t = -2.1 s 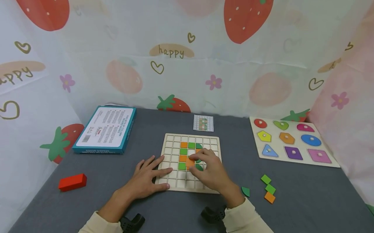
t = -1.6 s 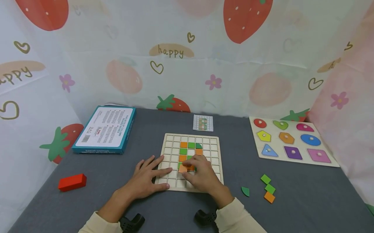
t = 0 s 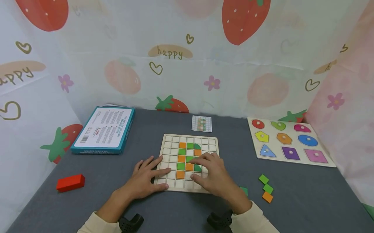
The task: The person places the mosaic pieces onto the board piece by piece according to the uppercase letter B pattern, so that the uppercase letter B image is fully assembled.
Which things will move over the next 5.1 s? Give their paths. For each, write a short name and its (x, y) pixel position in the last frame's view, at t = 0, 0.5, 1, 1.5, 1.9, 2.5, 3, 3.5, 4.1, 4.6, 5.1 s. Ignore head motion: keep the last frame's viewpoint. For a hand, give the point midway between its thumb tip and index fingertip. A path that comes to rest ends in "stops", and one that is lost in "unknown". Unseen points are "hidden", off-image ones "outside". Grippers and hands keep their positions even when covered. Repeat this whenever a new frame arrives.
light green square tile: (264, 179) (264, 179) (264, 179) (264, 179) (264, 179) (263, 178) (261, 175) (257, 169) (245, 166) (222, 168) (202, 170)
right hand: (188, 166) (210, 164) (237, 164) (249, 167) (252, 170) (253, 175) (252, 170) (248, 166) (238, 164) (215, 165) (197, 167)

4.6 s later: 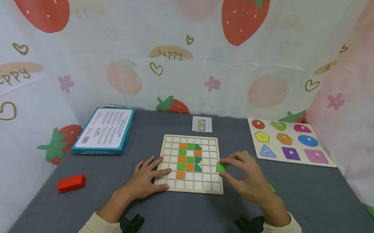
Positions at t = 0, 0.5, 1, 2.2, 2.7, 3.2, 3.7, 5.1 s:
light green square tile: (221, 168) (202, 169) (189, 172) (180, 183) stops
right hand: (215, 165) (197, 167) (184, 169) (177, 179) (180, 176) (203, 167) (227, 165) (259, 180)

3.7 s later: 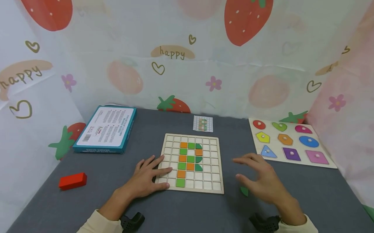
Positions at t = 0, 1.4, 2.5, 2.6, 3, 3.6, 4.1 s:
light green square tile: (271, 189) (271, 189) (268, 179) (268, 177) (260, 172) (246, 168) (233, 166)
right hand: (228, 165) (259, 180) (258, 175) (257, 174) (250, 169) (237, 166) (225, 163)

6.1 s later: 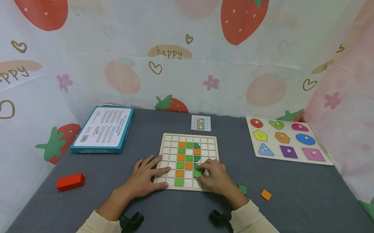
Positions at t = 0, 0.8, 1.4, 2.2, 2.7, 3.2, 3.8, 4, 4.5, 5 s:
orange square tile: (266, 195) (266, 195) (266, 195) (266, 195) (266, 195) (264, 194) (262, 188) (262, 186) (260, 182) (250, 175)
right hand: (194, 170) (203, 166) (227, 167) (249, 173) (254, 181) (254, 187) (253, 184) (254, 183) (252, 177) (243, 171)

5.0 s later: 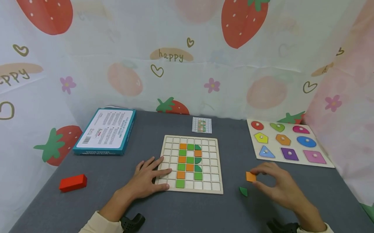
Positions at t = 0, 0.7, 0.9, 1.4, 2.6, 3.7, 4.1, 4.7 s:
orange square tile: (251, 177) (229, 171) (223, 171) (206, 173) (189, 184) stops
right hand: (244, 173) (224, 170) (218, 169) (202, 170) (187, 179) (212, 176) (228, 180) (235, 186)

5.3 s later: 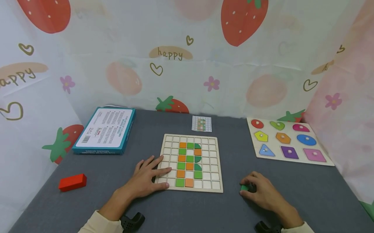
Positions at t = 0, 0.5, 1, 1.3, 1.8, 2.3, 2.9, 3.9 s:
dark green quarter-circle tile: (244, 188) (242, 184) (232, 175) (223, 172) (209, 171) (203, 172) (199, 178) (198, 182)
right hand: (234, 184) (232, 180) (223, 173) (215, 169) (201, 168) (196, 169) (193, 175) (191, 181)

